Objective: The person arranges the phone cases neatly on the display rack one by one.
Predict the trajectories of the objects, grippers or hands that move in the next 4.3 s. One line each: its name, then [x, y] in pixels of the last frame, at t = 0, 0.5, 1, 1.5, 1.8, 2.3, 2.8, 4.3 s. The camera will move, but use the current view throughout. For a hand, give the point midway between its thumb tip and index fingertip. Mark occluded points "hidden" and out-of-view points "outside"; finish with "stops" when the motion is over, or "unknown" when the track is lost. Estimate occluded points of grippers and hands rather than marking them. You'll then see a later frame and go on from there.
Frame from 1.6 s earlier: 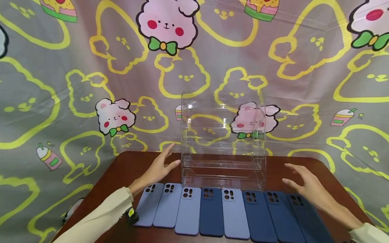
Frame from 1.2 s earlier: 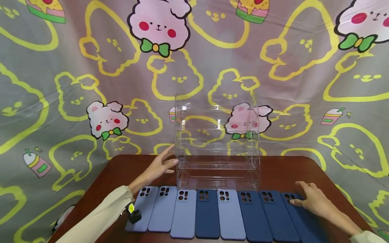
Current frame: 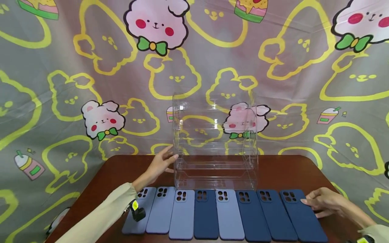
dark blue phone case: [303, 215] [291, 178] [278, 140] [248, 115] [235, 104] [213, 100] [196, 103] [187, 108]

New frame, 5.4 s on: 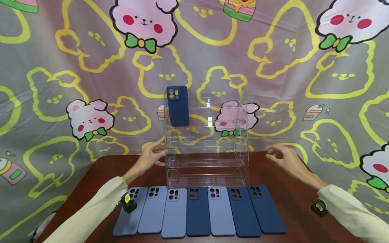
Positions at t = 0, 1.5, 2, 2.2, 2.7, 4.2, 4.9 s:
dark blue phone case: [267, 209] [267, 208] [267, 201] [267, 197] [269, 183] [243, 100] [234, 89]
right hand: [265, 154] [268, 192] [270, 183] [270, 179] [273, 162] [254, 82] [244, 73]

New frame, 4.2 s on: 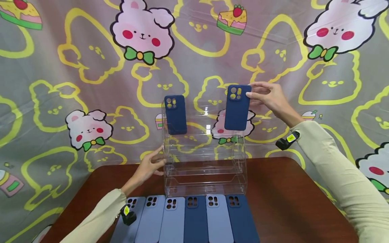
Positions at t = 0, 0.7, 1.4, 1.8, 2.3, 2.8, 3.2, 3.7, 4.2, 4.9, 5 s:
dark blue phone case: [238, 107] [229, 96] [225, 111] stops
dark blue phone case: [242, 219] [242, 219] [242, 219] [242, 219] [242, 219] [242, 219] [242, 219] [242, 219] [242, 218] [249, 227] [249, 228]
right hand: [248, 90] [238, 81] [233, 94] [234, 95] [241, 100] [252, 128] [253, 147] [248, 188] [239, 205] [247, 210] [248, 209]

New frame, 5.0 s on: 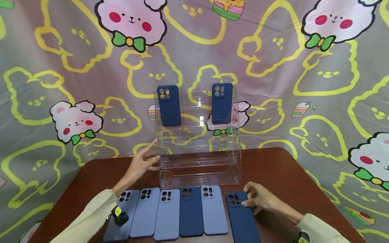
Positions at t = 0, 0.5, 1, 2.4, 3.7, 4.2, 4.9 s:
dark blue phone case: [243, 218] [243, 210] [235, 193] [211, 128] [176, 126] [173, 127] [168, 127]
right hand: [243, 200] [242, 188] [238, 172] [220, 113] [183, 110] [179, 110] [175, 110]

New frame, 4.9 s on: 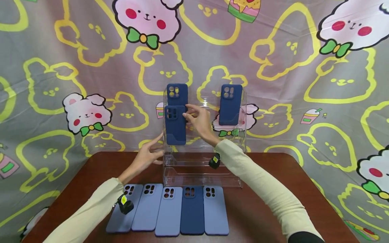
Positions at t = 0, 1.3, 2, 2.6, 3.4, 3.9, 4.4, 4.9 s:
light blue phone case: [216, 211] [216, 211] [216, 211] [217, 213] [219, 217] [221, 220] [223, 214] [225, 188]
right hand: [184, 109] [212, 160] [211, 201] [216, 201] [221, 202] [222, 201] [224, 191] [229, 167]

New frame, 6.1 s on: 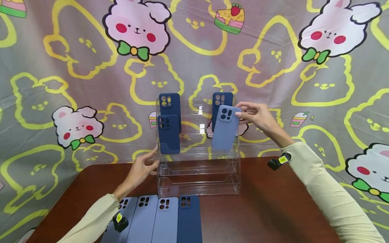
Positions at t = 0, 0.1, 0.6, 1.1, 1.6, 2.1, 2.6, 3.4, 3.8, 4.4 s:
light blue phone case: [226, 128] [227, 124] [227, 118] [222, 134] stops
right hand: [235, 112] [235, 109] [236, 104] [228, 117] [228, 116] [229, 116] [224, 133] [212, 168] [201, 184] [192, 205]

